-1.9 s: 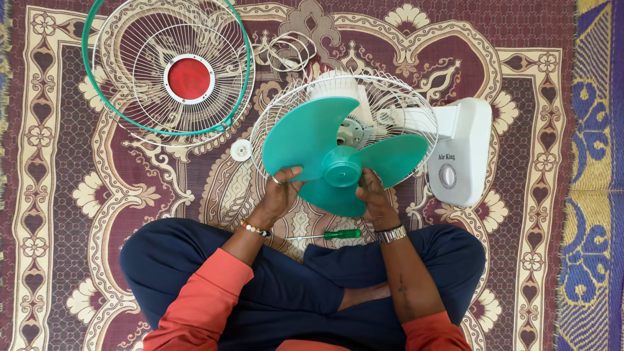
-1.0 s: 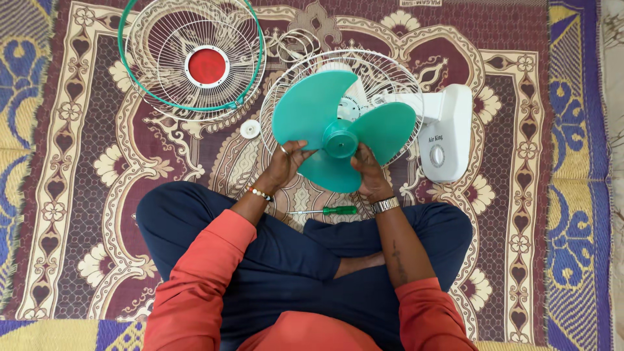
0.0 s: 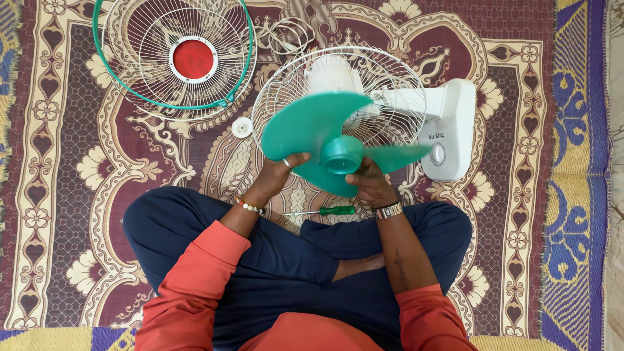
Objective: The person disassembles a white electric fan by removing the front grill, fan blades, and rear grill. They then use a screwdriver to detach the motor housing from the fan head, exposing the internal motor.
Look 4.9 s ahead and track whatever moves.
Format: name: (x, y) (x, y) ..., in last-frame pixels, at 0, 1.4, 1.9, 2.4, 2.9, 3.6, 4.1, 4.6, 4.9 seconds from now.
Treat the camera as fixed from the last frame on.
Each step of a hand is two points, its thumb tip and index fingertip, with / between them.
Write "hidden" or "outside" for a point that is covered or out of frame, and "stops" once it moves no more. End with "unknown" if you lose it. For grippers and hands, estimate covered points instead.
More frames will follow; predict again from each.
green three-blade fan propeller: (340, 153) (175, 78) (190, 85) (187, 73) stops
white fan body with rear grill: (369, 102) (355, 122) (351, 112) (348, 108) (346, 108) (350, 111) (354, 108) stops
left hand: (303, 155)/(307, 152) (167, 93)/(180, 88) (204, 96)/(214, 98) (259, 120)/(251, 110) (251, 115)/(257, 111) (266, 120)/(262, 110) (259, 111)/(266, 101) stops
right hand: (348, 178)/(345, 156) (329, 185)/(332, 166) (322, 178)/(322, 165) (324, 176)/(325, 169) (318, 184)/(314, 174) (402, 141)/(413, 140) (417, 127)/(397, 118) (406, 120)/(401, 116) (409, 119)/(404, 116)

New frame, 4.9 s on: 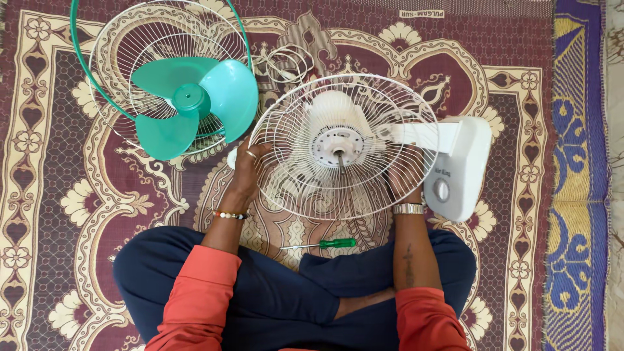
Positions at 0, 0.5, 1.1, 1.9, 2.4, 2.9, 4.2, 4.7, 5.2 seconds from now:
white fan body with rear grill: (366, 141) (369, 160) (365, 167) (366, 162) (361, 160) (365, 160) (372, 163) (372, 163) (382, 160)
white plastic grill lock nut: (338, 151) (338, 151) (338, 151) (338, 151) (338, 151) (338, 151) (338, 151) (338, 151) (354, 159)
left hand: (266, 147)/(275, 132) (259, 173)/(272, 156) (255, 170)/(263, 171) (253, 161)/(267, 140) (251, 153)/(270, 138) (252, 158)/(275, 142) (259, 160)/(231, 142) (333, 180)/(336, 169) (337, 177)/(339, 156)
right hand: (416, 149)/(411, 145) (417, 161)/(409, 157) (403, 164)/(394, 160) (399, 160)/(388, 157) (401, 162)/(388, 159) (399, 162)/(386, 159) (447, 178)/(434, 181) (384, 188)/(392, 185) (340, 189)/(374, 172)

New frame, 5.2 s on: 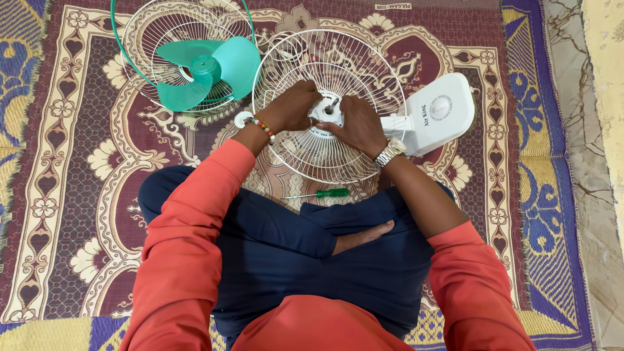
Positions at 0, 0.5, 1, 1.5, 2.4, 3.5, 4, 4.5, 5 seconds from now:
left hand: (315, 123)/(316, 105) (310, 141)/(306, 91) (313, 156)/(306, 93) stops
right hand: (318, 127)/(345, 115) (309, 121)/(346, 104) (312, 118)/(337, 111) (313, 121)/(337, 111) (321, 127)/(334, 108) (313, 124)/(336, 103) (317, 121)/(342, 109) (321, 124)/(342, 112) (331, 132)/(331, 103)

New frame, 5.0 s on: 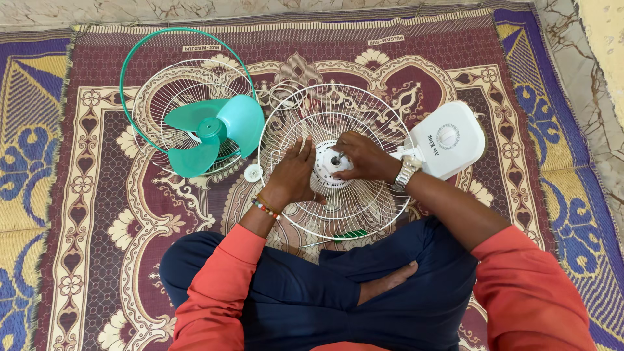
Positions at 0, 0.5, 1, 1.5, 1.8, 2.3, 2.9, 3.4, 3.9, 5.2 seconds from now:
right hand: (337, 178)/(333, 150) (323, 169)/(344, 150) (321, 167)/(342, 152) (336, 176)/(324, 152) (338, 176)/(316, 152) (317, 170)/(342, 155) (330, 179)/(332, 153) (327, 182)/(346, 161) (334, 184)/(335, 157) (323, 181)/(345, 165)

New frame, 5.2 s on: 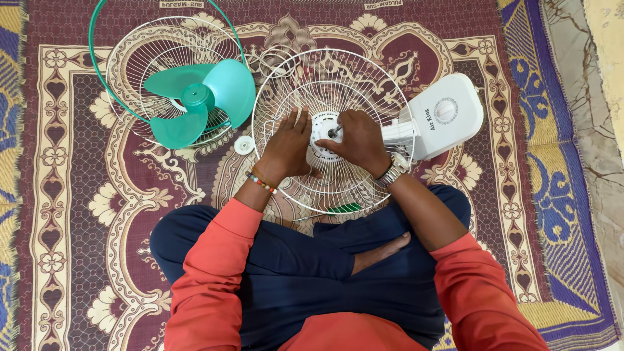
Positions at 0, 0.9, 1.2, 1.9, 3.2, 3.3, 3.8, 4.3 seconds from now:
left hand: (318, 182)/(307, 115) (318, 185)/(308, 122) (318, 186)/(308, 124) (317, 187)/(307, 125) (315, 188)/(314, 137) (315, 188)/(313, 142) (317, 188)/(320, 132) (317, 191)/(318, 132)
right hand: (319, 144)/(342, 127) (335, 155)/(328, 124) (321, 152)/(344, 134) (327, 161)/(342, 131) (337, 154)/(330, 130) (338, 154)/(331, 130) (328, 158)/(336, 132) (328, 165)/(333, 130)

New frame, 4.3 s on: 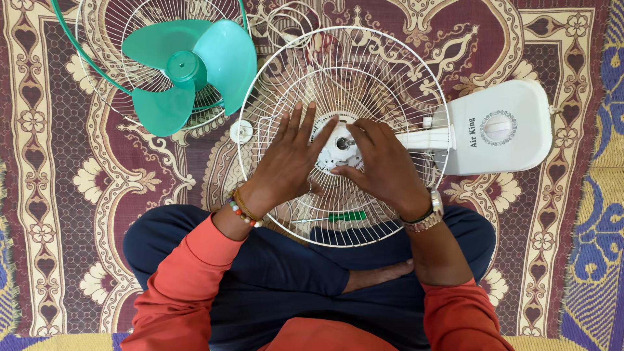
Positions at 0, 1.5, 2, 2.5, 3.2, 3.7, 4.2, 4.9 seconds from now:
left hand: (320, 196)/(332, 124) (320, 198)/(330, 127) (318, 193)/(320, 146) (320, 195)/(329, 128) (319, 195)/(329, 128) (320, 196)/(327, 127) (318, 197)/(325, 142) (318, 197)/(323, 143)
right hand: (336, 173)/(351, 127) (344, 164)/(354, 130) (353, 161)/(354, 133) (343, 163)/(355, 130) (347, 165)/(356, 130) (352, 164)/(353, 129) (355, 164)/(355, 132) (357, 161)/(354, 124)

